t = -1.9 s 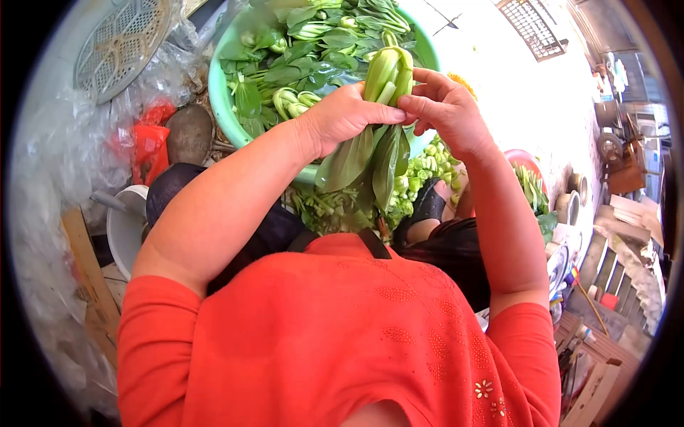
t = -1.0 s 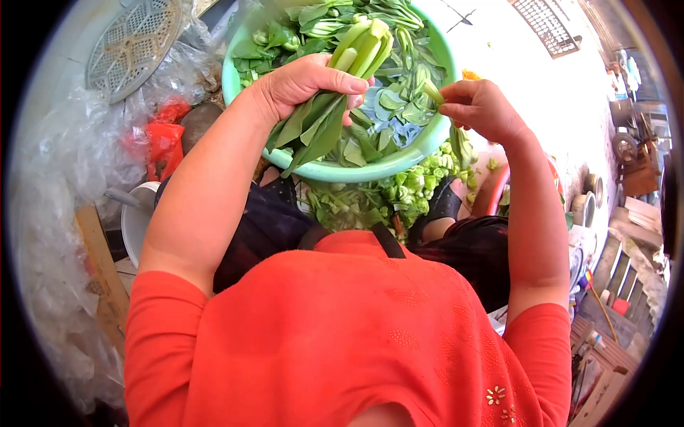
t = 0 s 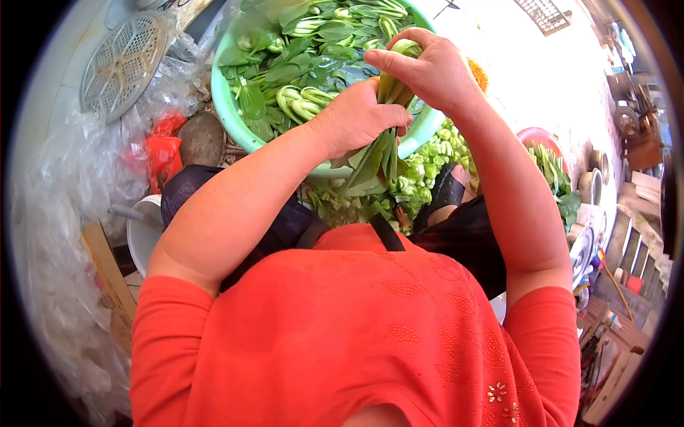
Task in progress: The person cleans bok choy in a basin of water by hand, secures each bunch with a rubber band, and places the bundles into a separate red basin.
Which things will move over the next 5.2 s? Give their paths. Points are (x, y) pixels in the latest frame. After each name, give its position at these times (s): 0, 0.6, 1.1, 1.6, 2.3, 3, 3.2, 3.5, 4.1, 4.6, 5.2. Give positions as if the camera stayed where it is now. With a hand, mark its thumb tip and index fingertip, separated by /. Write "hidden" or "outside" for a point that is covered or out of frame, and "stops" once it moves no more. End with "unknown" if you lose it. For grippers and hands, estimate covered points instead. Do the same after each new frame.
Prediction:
bok choy bunch: (389, 105) (380, 105) (381, 105) (369, 89) (374, 91) (354, 86) (367, 87) (392, 103) (396, 109) (400, 115) (371, 110)
bok choy leaf: hidden hidden hidden hidden hidden hidden hidden hidden hidden (398, 167) (435, 155)
left hand: (410, 118)/(406, 111) (398, 73)/(409, 95) (399, 79)/(407, 92) (381, 62)/(385, 65) (392, 67)/(395, 71) (360, 46)/(369, 64) (377, 54)/(386, 71) (400, 85)/(410, 88) (411, 96)/(410, 89) (414, 94)/(424, 100) (388, 123)/(385, 108)
right hand: (376, 60)/(397, 46) (400, 56)/(396, 41) (402, 66)/(391, 49) (389, 80)/(394, 87) (394, 85)/(396, 88) (462, 131)/(470, 130) (465, 146)/(466, 119) (434, 89)/(435, 82) (432, 89)/(425, 83) (419, 98)/(425, 91) (426, 132)/(428, 121)

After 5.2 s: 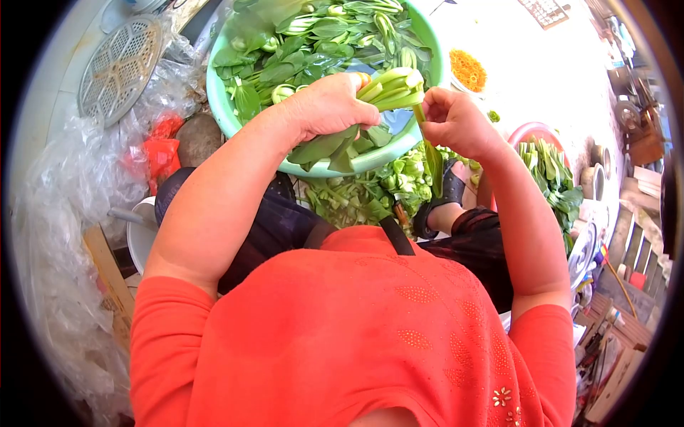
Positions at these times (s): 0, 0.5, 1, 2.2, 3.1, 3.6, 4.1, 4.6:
bok choy bunch: (363, 107) (312, 81) (300, 68) (389, 144) (347, 103) (333, 83) (336, 83) (336, 89)
bok choy leaf: (431, 152) (409, 100) hidden hidden hidden hidden hidden hidden
left hand: (381, 120)/(378, 104) (330, 92)/(313, 59) (329, 57)/(322, 49) (422, 153)/(430, 149) (372, 96)/(372, 101) (367, 77)/(368, 75) (359, 77)/(364, 72) (358, 77)/(362, 76)
right hand: (421, 128)/(423, 117) (417, 82)/(422, 64) (420, 183)/(428, 178) (392, 94)/(402, 71) (418, 89)/(408, 69) (389, 79)/(387, 64) (380, 92)/(383, 90) (398, 81)/(385, 93)

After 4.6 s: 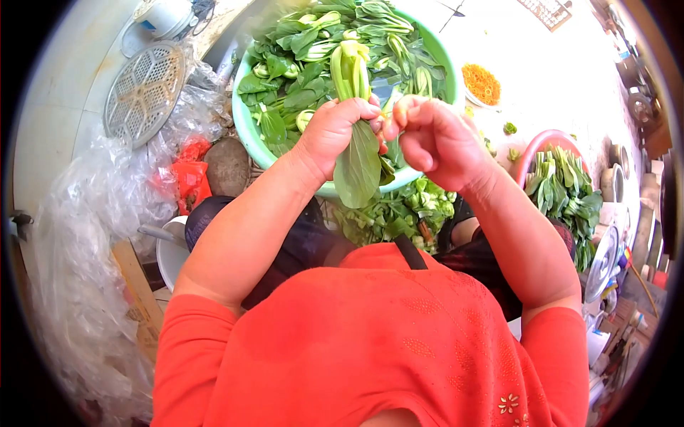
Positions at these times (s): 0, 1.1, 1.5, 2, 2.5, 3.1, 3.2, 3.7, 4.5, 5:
bok choy bunch: (355, 117) (359, 126) (358, 117) (392, 125) (395, 155) (398, 174) (396, 176) (395, 173) (401, 196) (383, 159)
thin rubber band: (385, 117) (388, 146) (414, 116) hidden hidden hidden hidden hidden (415, 179) (405, 164)
left hand: (374, 105)/(378, 103) (384, 130)/(379, 117) (386, 107)/(386, 109) (415, 144)/(399, 115) (393, 167)/(382, 146) (390, 184)/(382, 165) (392, 188)/(383, 171) (392, 190)/(381, 173) (402, 209)/(396, 187) (404, 161)/(380, 148)
right hand: (410, 108)/(398, 120) (395, 158)/(397, 158) (441, 116)/(437, 122) (488, 84)/(425, 99) (431, 129)/(422, 135) (425, 144)/(425, 151) (423, 146)/(425, 152) (421, 158)/(421, 152) (423, 172)/(420, 157) (414, 169)/(411, 157)

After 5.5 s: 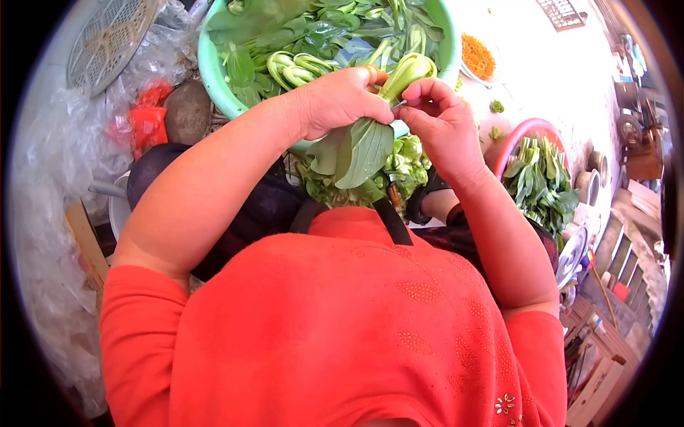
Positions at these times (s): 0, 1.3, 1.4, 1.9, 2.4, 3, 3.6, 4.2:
bok choy bunch: (379, 112) (335, 78) (333, 82) (349, 90) (395, 83) (405, 62) (412, 45) (412, 45)
left hand: (390, 112)/(394, 93) (347, 49)/(377, 64) (347, 58)/(374, 69) (362, 77)/(362, 76) (365, 101)/(346, 70) (331, 154)/(341, 138) (324, 148)/(330, 138) (323, 147)/(330, 138)
right hand: (405, 110)/(406, 98) (425, 165)/(428, 163) (425, 180)/(426, 178) (388, 123)/(391, 119) (390, 88)/(383, 87) (366, 15)/(372, 23) (382, 57)/(387, 64) (367, 36)/(370, 41)

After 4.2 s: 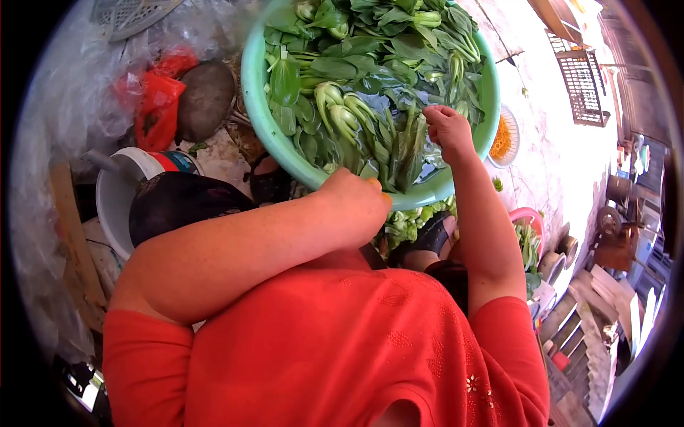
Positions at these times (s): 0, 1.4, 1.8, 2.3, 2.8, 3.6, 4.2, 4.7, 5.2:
small bok choy bunch: hidden (413, 148) (413, 148) (397, 124) (403, 129) (371, 127) (397, 122) (395, 113) (375, 113)
left hand: (362, 221)/(367, 210) (367, 233)/(368, 225) (368, 235)/(370, 228) (359, 231)/(360, 224) (364, 174)/(362, 152) (402, 101)/(397, 112) (420, 124)/(411, 129) (419, 120)/(410, 124) (401, 115)/(394, 114)
right hand: (426, 107)/(425, 111) (504, 171)/(502, 169) (460, 142)/(460, 133) (395, 115)/(408, 112) (404, 121)/(410, 122) (430, 135)/(429, 134) (454, 117)/(465, 115) (425, 91)/(431, 94) (429, 104)/(433, 105)

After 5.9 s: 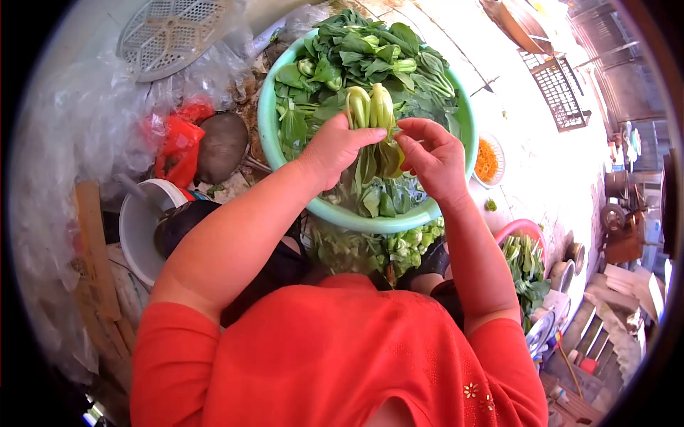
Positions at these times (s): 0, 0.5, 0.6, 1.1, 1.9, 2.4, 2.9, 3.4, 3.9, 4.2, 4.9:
small bok choy bunch: (372, 130) (406, 172) (407, 170) (420, 170) (428, 180) (410, 184) (427, 223) (398, 166) (368, 124) (374, 127) (417, 172)
left hand: (385, 131)/(386, 117) (424, 175)/(426, 163) (425, 173)/(430, 162) (441, 168)/(445, 153) (439, 195)/(452, 172) (410, 196)/(423, 187) (430, 232)/(444, 225) (410, 174)/(416, 167) (387, 125)/(392, 119) (399, 126)/(396, 123) (449, 163)/(446, 171)
right hand: (403, 138)/(401, 128) (434, 141)/(436, 138) (446, 148)/(439, 145) (454, 171)/(451, 160) (468, 173)/(468, 169) (487, 206)/(491, 193) (447, 191)/(453, 183) (451, 145)/(444, 147) (394, 172)/(399, 169) (420, 153)/(421, 156) (430, 180)/(428, 165)

